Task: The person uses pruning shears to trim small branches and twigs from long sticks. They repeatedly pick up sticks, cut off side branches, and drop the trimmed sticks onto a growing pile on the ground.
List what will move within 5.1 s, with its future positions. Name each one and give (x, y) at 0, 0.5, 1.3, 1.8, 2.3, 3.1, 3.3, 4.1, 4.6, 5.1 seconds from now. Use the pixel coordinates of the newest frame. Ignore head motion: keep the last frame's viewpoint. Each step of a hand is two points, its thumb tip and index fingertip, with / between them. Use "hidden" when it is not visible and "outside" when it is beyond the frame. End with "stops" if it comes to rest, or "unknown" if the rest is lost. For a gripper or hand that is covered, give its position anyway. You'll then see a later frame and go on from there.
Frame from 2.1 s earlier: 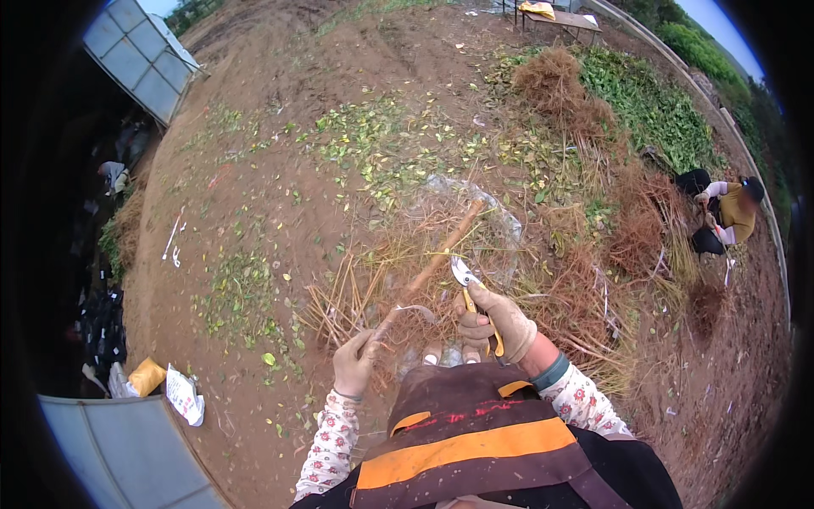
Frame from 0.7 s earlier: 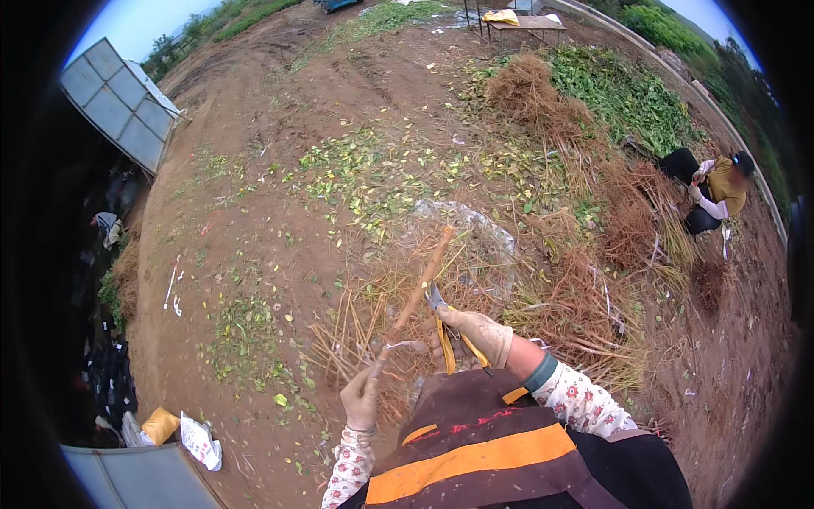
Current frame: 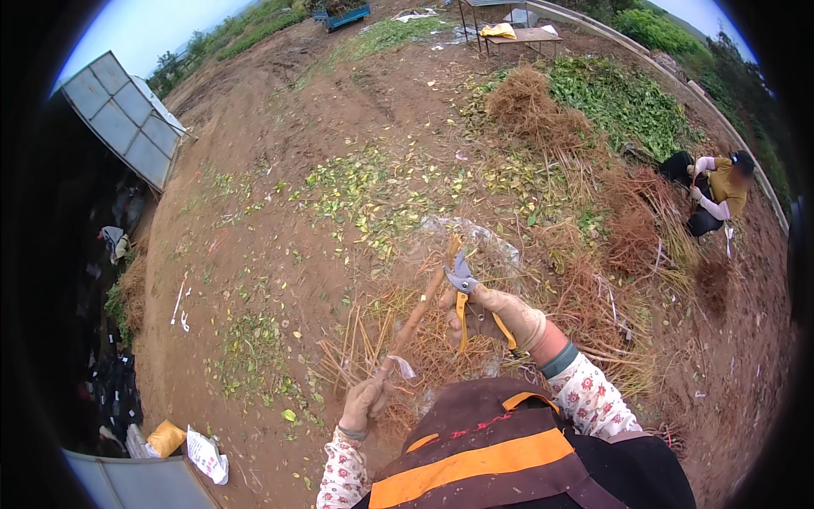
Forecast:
yellow-handled pruning shears: (466, 290) (470, 284) (418, 357) (414, 264) (446, 278) (493, 378) (535, 402) (534, 441) (538, 437) (560, 435)
trimmed sapling stick with roots: (410, 324) (412, 311) (287, 309) (354, 290) (406, 320) (364, 304) (351, 361) (607, 349) (638, 300) (479, 211)
sapling with long roots and white tape: hidden hidden hidden hidden hidden hidden hidden (610, 359) (635, 309) (491, 236)
left hand: (370, 384)/(391, 388) (373, 377)/(386, 377) (315, 346)/(335, 337) (346, 366)/(369, 369) (377, 369)/(386, 380) (369, 338)/(380, 345) (351, 385)/(342, 386) (581, 360)/(583, 346) (609, 319)/(612, 320) (516, 237)/(523, 240)
right hand: (478, 278)/(444, 302) (472, 274)/(454, 300) (415, 368)/(422, 358) (401, 269)/(406, 281) (436, 275)/(429, 290) (488, 383)/(490, 390) (529, 404)/(528, 410) (531, 435)/(529, 435) (536, 432)/(532, 430) (557, 434)/(560, 435)

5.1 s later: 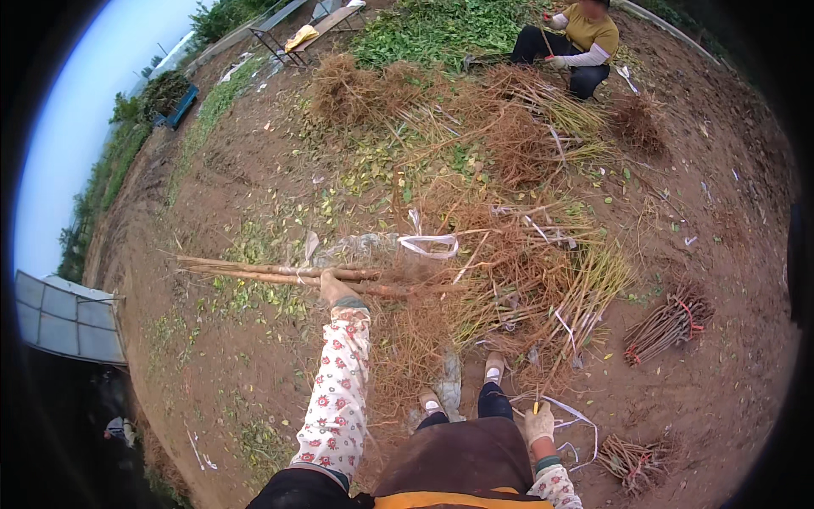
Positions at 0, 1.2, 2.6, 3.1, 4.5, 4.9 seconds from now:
yellow-handled pruning shears: (535, 405) (392, 348) (314, 436) (329, 427) (344, 427) (343, 417)
trimmed sapling stick with roots: (277, 268) (224, 479) (229, 472) (254, 458) (250, 454) (238, 448)
sapling with long roots and white tape: (305, 281) (240, 488) (241, 483) (273, 470) (266, 467) (258, 461)
left hand: (330, 264)/(343, 259) (247, 477)/(233, 457) (258, 479)/(243, 461) (281, 462)/(280, 447) (271, 461)/(267, 444) (266, 453)/(264, 440)
right hand: (531, 406)/(538, 404) (397, 356)/(389, 338) (317, 438)/(306, 428) (330, 430)/(317, 415) (345, 441)/(351, 429) (346, 432)/(347, 420)

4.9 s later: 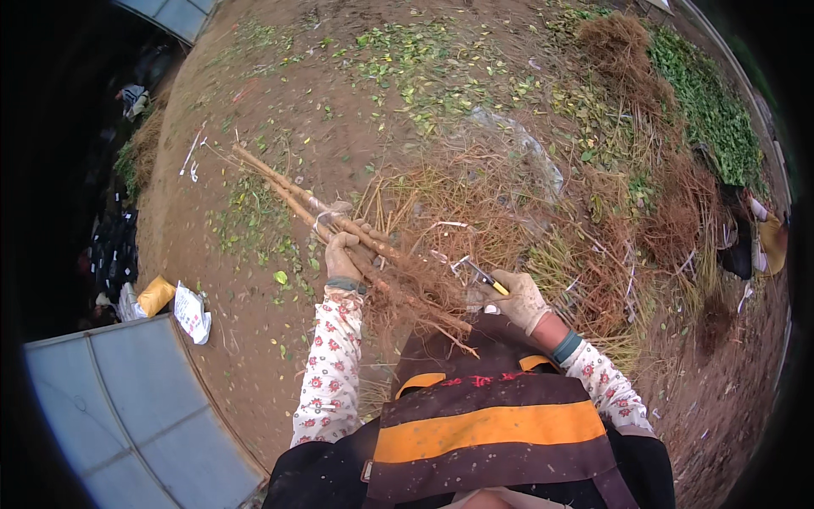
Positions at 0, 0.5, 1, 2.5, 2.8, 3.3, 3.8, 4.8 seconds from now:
yellow-handled pruning shears: (487, 279) (541, 285) (462, 243) (413, 253) (425, 283) (424, 251) (538, 310) (482, 205)
trimmed sapling stick with roots: (318, 206) (286, 246) (272, 245) (285, 255) (296, 260) (305, 257) (255, 194) (422, 177)
sapling with long roots and white tape: (328, 237) (333, 246) (306, 250) (304, 255) (331, 231) (339, 231) (271, 187) (435, 175)
left hand: (352, 238)/(359, 221) (311, 234)/(318, 225) (300, 237)/(296, 214) (334, 218)/(338, 207) (316, 222)/(324, 211) (320, 226)/(326, 214) (321, 239)/(320, 217) (390, 287)/(407, 263)
right hand: (478, 294)/(484, 283) (525, 292)/(521, 294) (450, 255)/(447, 256) (418, 237)/(397, 258) (419, 264)/(409, 282) (428, 236)/(415, 257) (525, 323)/(520, 317) (489, 208)/(461, 229)

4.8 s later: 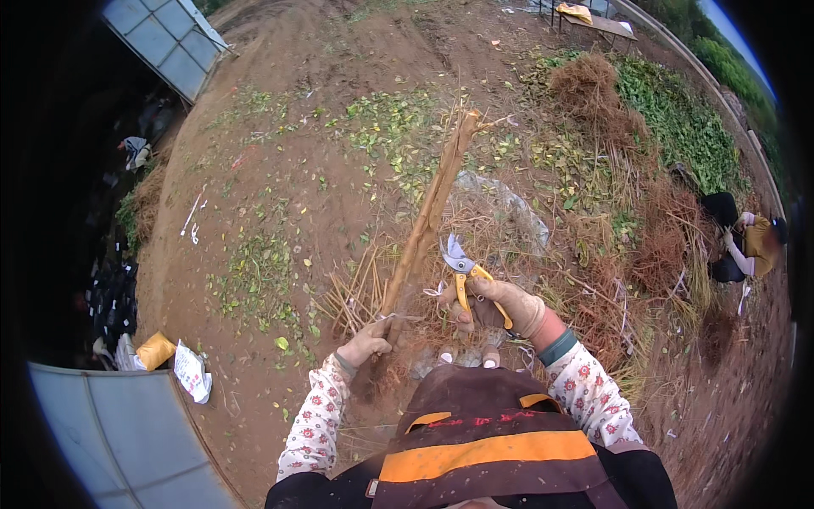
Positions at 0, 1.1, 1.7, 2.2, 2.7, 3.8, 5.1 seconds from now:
yellow-handled pruning shears: (464, 271) (490, 297) (486, 307) (507, 313) (479, 331) (475, 334) (505, 269)
trimmed sapling stick with roots: (413, 248) (470, 271) (479, 297) (484, 296) (490, 302) (487, 304) (521, 279)
sapling with long roots and white tape: (425, 246) (454, 268) (467, 292) (457, 284) (455, 287) (442, 284) (456, 279)
left hand: (390, 349)/(405, 327) (407, 365)/(410, 329) (410, 363)/(398, 333) (412, 365)/(404, 336) (411, 365)/(413, 341) stops
right hand: (471, 273)/(449, 293) (480, 300)/(471, 318) (493, 302)/(468, 315) (515, 303)/(490, 317) (490, 323)/(467, 337) (484, 328)/(463, 349) (499, 266)/(482, 281)

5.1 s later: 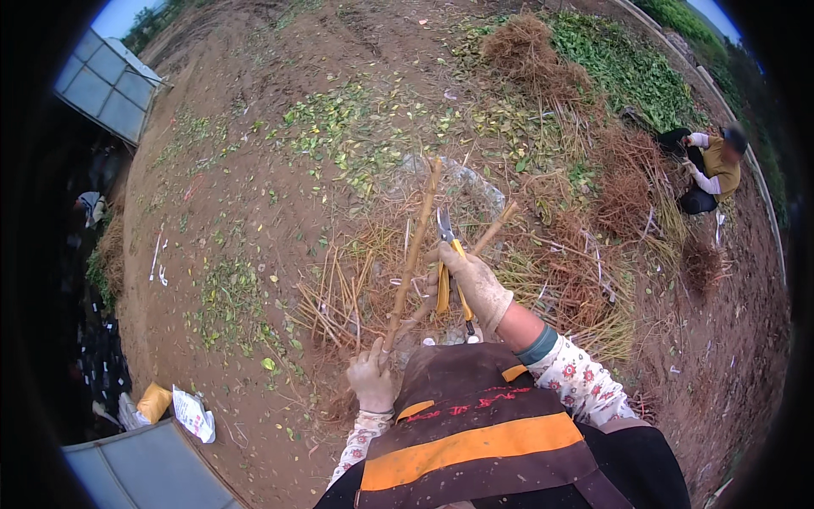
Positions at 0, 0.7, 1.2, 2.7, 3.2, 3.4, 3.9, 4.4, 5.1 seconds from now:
yellow-handled pruning shears: (450, 246) (450, 219) (468, 234) (500, 263) (484, 266) (472, 279) (458, 295) (469, 299) (520, 390)
trimmed sapling stick with roots: (477, 251) (432, 298) (431, 295) (424, 291) (415, 299) (410, 292) (400, 296) (353, 314) (442, 274)
sapling with long roots and white tape: (411, 265) (411, 273) (417, 283) (366, 277) (356, 284) (351, 285) (341, 292) (312, 319) hidden
left hand: (385, 365)/(378, 341) (376, 368)/(372, 345) (371, 362)/(367, 343) (364, 373)/(359, 358) (369, 378)/(362, 366) (369, 382)/(365, 368) (368, 385)/(361, 373) (342, 387)/(333, 380) (442, 292)/(437, 274)
right hand: (443, 244)/(430, 263) (460, 199)/(429, 226) (475, 225)/(448, 248) (517, 248)/(482, 265) (484, 267)/(471, 288) (470, 279)/(454, 289) (451, 287)/(440, 302) (469, 292)/(459, 306) (517, 382)/(509, 388)

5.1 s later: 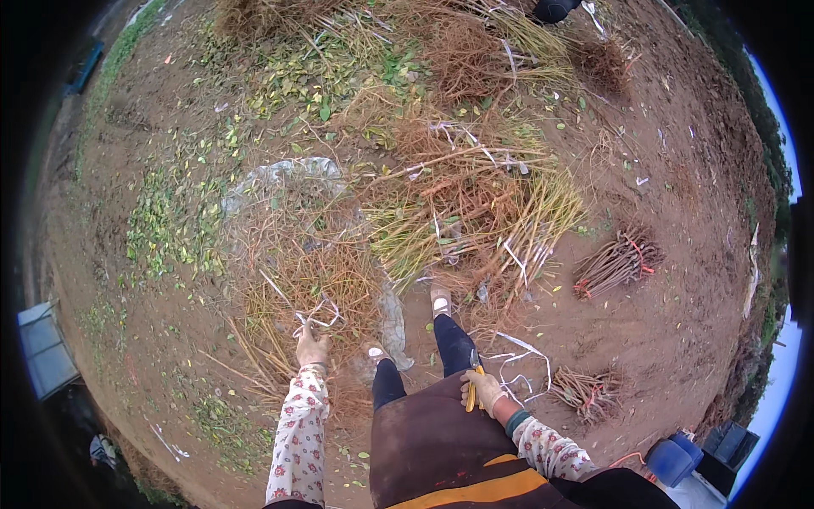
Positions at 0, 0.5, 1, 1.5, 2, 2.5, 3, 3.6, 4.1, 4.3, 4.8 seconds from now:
yellow-handled pruning shears: (474, 377) (496, 353) (484, 345) (488, 345) (482, 350) (486, 351) (500, 201) (488, 190) (441, 248) (453, 267) (602, 282)
trimmed sapling stick with roots: (309, 321) (414, 171) (445, 157) (496, 139) (486, 147) (455, 181) (429, 205) (381, 186) (370, 184) (346, 187) (118, 326)
branched sapling with white tag: hidden (481, 173) (481, 173) (481, 173) (495, 164) (479, 190) (456, 207) (417, 195) (406, 200) (391, 211) (87, 315)
left hand: (324, 338)/(305, 323) (380, 197)/(375, 182) (416, 177)/(414, 171) (474, 151)/(472, 145) (459, 166)/(455, 154) (441, 223)/(434, 221) (428, 252)/(420, 251) (380, 232)/(375, 227) (360, 237)/(357, 231) (329, 250)/(330, 241) (166, 309)/(169, 299)
right hand: (464, 373)/(462, 381) (489, 356)/(482, 358) (473, 343)/(469, 343) (471, 341)/(467, 341) (472, 344)/(467, 343) (478, 350)/(474, 348) (495, 205)/(498, 207) (485, 192)/(480, 197) (448, 247)/(452, 256) (459, 285)/(457, 292) (601, 293)/(616, 286)

